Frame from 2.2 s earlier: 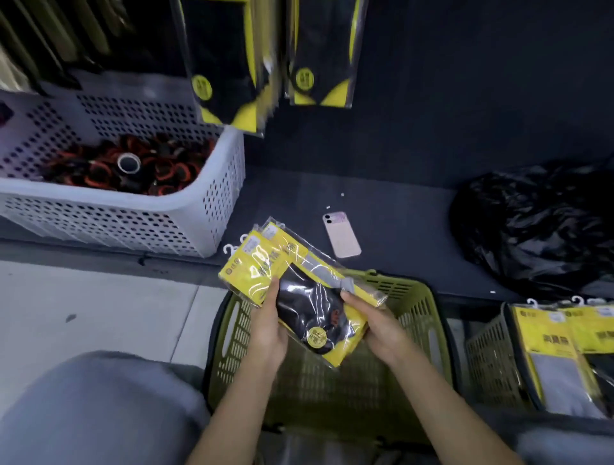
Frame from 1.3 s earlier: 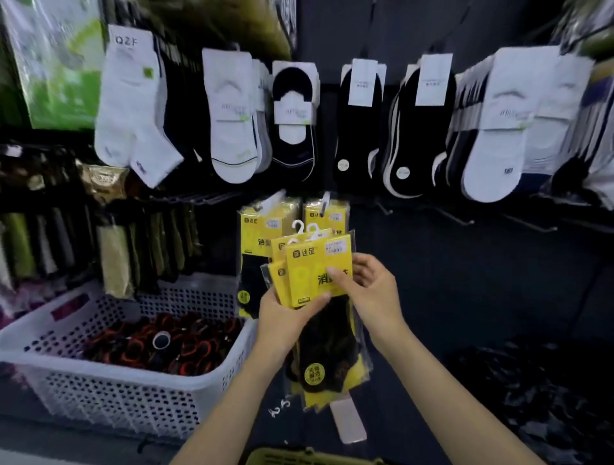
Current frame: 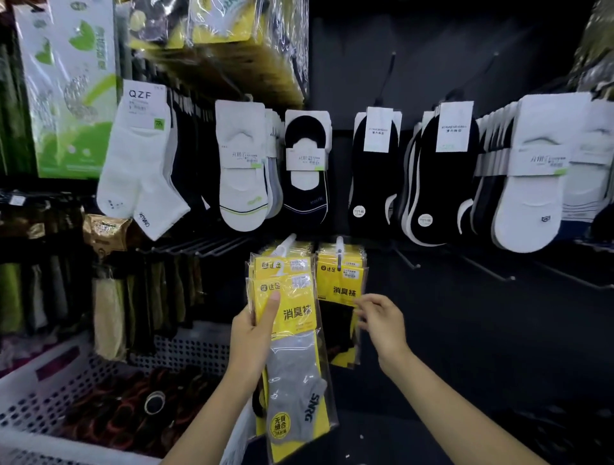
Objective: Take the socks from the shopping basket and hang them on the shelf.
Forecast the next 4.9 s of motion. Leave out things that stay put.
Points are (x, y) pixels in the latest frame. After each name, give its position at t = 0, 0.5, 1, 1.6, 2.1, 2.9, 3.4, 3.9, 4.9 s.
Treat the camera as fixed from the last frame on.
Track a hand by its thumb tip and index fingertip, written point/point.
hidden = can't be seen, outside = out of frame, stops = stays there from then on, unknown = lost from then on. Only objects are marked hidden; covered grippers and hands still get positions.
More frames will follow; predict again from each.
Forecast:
yellow pack of black socks: (338, 312) (349, 289) hidden hidden hidden hidden hidden hidden hidden
yellow pack of grey socks: (293, 364) (314, 384) (350, 352) (338, 316) hidden hidden hidden hidden hidden
yellow pack of black socks: hidden (288, 298) (266, 349) (277, 352) (352, 359) (339, 314) (335, 306) stops
left hand: (279, 292)/(287, 291) (297, 303)/(297, 302) (250, 299)/(254, 324) (265, 302)/(276, 304) (332, 321)/(324, 304) (334, 331)/(306, 310) outside outside outside
right hand: (362, 299)/(357, 298) (333, 308)/(334, 317) (358, 286)/(357, 289) (366, 304)/(369, 311) (362, 307)/(359, 304) (365, 323)/(365, 325) outside outside outside

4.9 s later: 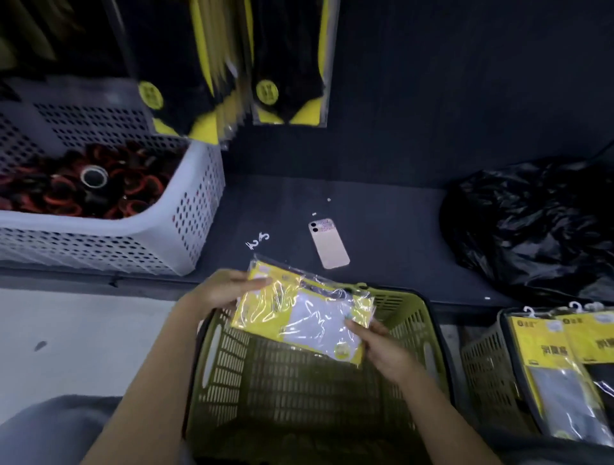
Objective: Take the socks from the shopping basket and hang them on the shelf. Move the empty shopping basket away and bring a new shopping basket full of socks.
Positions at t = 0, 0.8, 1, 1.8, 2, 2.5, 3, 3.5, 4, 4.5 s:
green shopping basket: (317, 383) (317, 383) (317, 383) (317, 383) (317, 383) (317, 383) (317, 383) (317, 383) (310, 364) (141, 354)
yellow pack of white socks: (302, 314) (313, 181) (309, 131) (298, 45) (297, 24) hidden hidden hidden hidden hidden
yellow pack of black socks with red logo: (312, 290) (226, 167) (208, 122) outside outside (282, 52) (304, 74) (295, 38) (287, 73) (287, 73)
left hand: (274, 279)/(264, 288) (290, 163)/(268, 119) (196, 57)/(225, 73) outside outside outside outside (272, 101)/(254, 78) (375, 382)/(361, 357) (260, 396)/(254, 378)
right hand: (344, 326)/(341, 315) (333, 102)/(346, 79) (347, 23)/(344, 14) outside outside/(330, 24) outside outside (362, 106)/(360, 112) (408, 353)/(423, 340) (253, 350)/(248, 341)

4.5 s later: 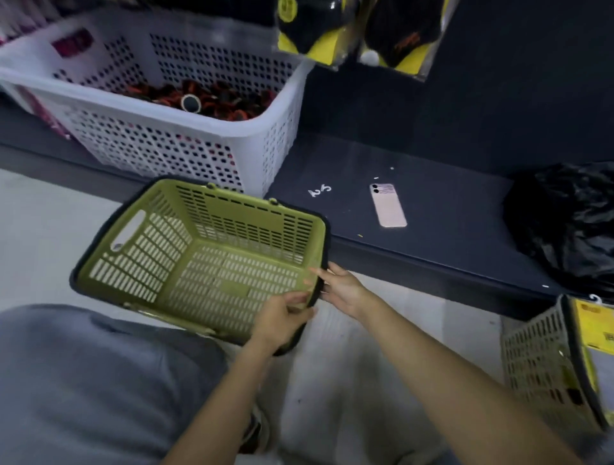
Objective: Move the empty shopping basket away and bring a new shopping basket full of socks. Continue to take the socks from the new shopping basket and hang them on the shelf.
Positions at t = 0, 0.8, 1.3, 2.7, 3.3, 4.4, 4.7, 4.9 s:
green shopping basket: (206, 264) (191, 243) stops
beige shopping basket: (566, 369) outside outside (430, 364) (440, 290) stops
yellow pack of grey socks: (597, 355) (597, 355) (597, 355) (325, 308) (337, 321) (471, 48) outside outside
yellow pack of black socks: outside outside outside outside (408, 316) (439, 205) (431, 27) outside
yellow pack of white socks: hidden outside outside outside (450, 331) (532, 184) (516, 42) outside
left hand: (313, 311)/(308, 299) (498, 311)/(498, 313) (508, 344)/(504, 349) (313, 286)/(300, 277) (347, 307)/(332, 268) (457, 118)/(450, 110) outside outside
right hand: (313, 272)/(309, 264) (590, 369)/(583, 374) (545, 354)/(539, 351) (418, 303)/(436, 287) (428, 300)/(437, 287) (507, 166)/(497, 155) outside outside

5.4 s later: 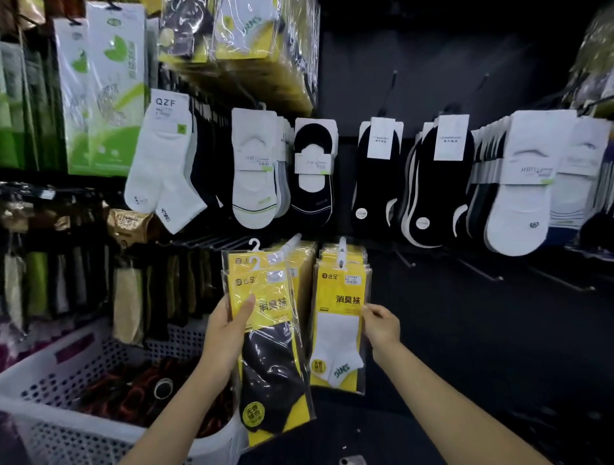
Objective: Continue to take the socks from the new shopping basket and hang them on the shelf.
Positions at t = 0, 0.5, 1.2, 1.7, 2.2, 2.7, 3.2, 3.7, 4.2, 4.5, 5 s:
yellow pack of grey socks: (251, 264) (305, 277) (263, 334) (288, 349) (347, 347) (341, 326) (333, 300) stops
yellow pack of black socks: (271, 357) (320, 380) (339, 344) (341, 329) hidden hidden hidden hidden hidden hidden hidden
yellow pack of white socks: (340, 328) (360, 291) hidden hidden hidden hidden hidden hidden hidden hidden hidden
yellow pack of black socks with yellow logo: hidden hidden hidden hidden hidden hidden outside outside outside outside (274, 381)
yellow pack of black socks: hidden hidden hidden hidden hidden hidden hidden hidden outside outside (387, 375)
yellow pack of black socks with yellow logo: hidden hidden hidden hidden hidden hidden hidden hidden outside outside (318, 378)
yellow pack of black socks: hidden hidden hidden hidden hidden hidden hidden hidden outside outside (308, 382)
left hand: (254, 295)/(257, 286) (316, 311)/(306, 299) (250, 290)/(260, 295) (278, 301)/(286, 301) (327, 311)/(317, 295) (329, 301)/(319, 282) outside/(317, 461) outside outside outside (270, 343)/(264, 340)
right hand: (364, 309)/(360, 307) (332, 307)/(337, 304) (353, 290)/(353, 290) (358, 290)/(358, 299) (356, 285)/(353, 287) (346, 278)/(348, 291) outside outside outside outside (383, 325)/(370, 328)

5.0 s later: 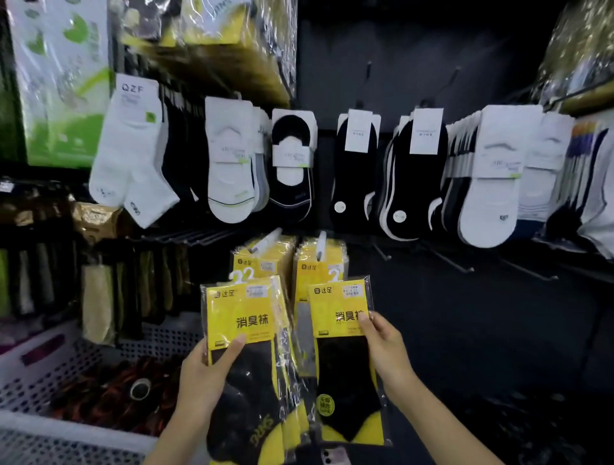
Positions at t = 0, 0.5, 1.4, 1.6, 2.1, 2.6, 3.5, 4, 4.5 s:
yellow pack of black socks with yellow logo: (245, 374) (223, 337) (312, 340) (295, 330) (302, 330) (338, 346) (320, 341) (391, 342) (374, 321)
yellow pack of black socks: (347, 362) (325, 330) (316, 315) stops
yellow pack of black socks with yellow logo: (293, 369) (271, 329) (401, 342) (401, 338) (380, 308) (393, 264) hidden hidden hidden
yellow pack of black socks: (283, 374) (263, 334) (346, 340) (329, 330) (341, 327) (396, 345) (383, 319) (368, 285) hidden
left hand: (244, 337)/(238, 334) (224, 297)/(214, 292) (315, 303)/(307, 299) (299, 295)/(291, 295) (307, 291)/(295, 283) (351, 302)/(332, 298) (330, 299)/(313, 294) (379, 309)/(367, 296) (372, 300)/(353, 293)
right hand: (358, 315)/(345, 319) (338, 289)/(330, 297) (421, 296)/(409, 296) (412, 287)/(401, 292) (411, 300)/(413, 303) (407, 299)/(398, 298) (415, 296)/(419, 298) (415, 295)/(411, 295) (392, 292)/(393, 296)

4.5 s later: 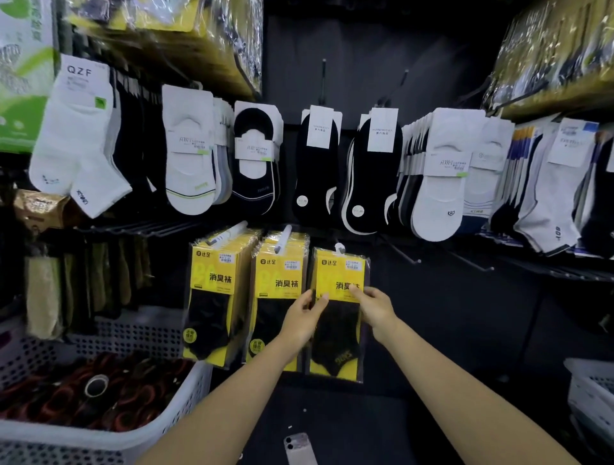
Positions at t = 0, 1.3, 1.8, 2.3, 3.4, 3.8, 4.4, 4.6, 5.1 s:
yellow pack of black socks with yellow logo: (338, 314) (333, 282) (333, 282) (333, 282) hidden hidden hidden hidden hidden
yellow pack of black socks with yellow logo: hidden outside outside (288, 350) (300, 334) (298, 342) (265, 327) (271, 332) (307, 349)
yellow pack of black socks: hidden outside outside (368, 363) (354, 263) (354, 263) (354, 263) hidden hidden
yellow pack of black socks with yellow logo: hidden outside outside (325, 341) (340, 322) (352, 345) (346, 325) (338, 315) (347, 265)
yellow pack of white socks: hidden hidden hidden (317, 343) (331, 322) (329, 331) (297, 323) (303, 326) (342, 346)
left hand: (328, 293)/(312, 287) outside (327, 457)/(323, 442) (284, 331)/(280, 320) (298, 306)/(292, 289) (294, 315)/(293, 302) (262, 306)/(260, 298) (267, 309)/(266, 298) (302, 322)/(299, 310)
right hand: (349, 285)/(350, 289) outside (364, 432)/(350, 431) (378, 321)/(371, 319) (344, 286)/(324, 291) (362, 306)/(353, 302) (359, 290)/(355, 287) (358, 297)/(363, 300) (348, 306)/(342, 310)

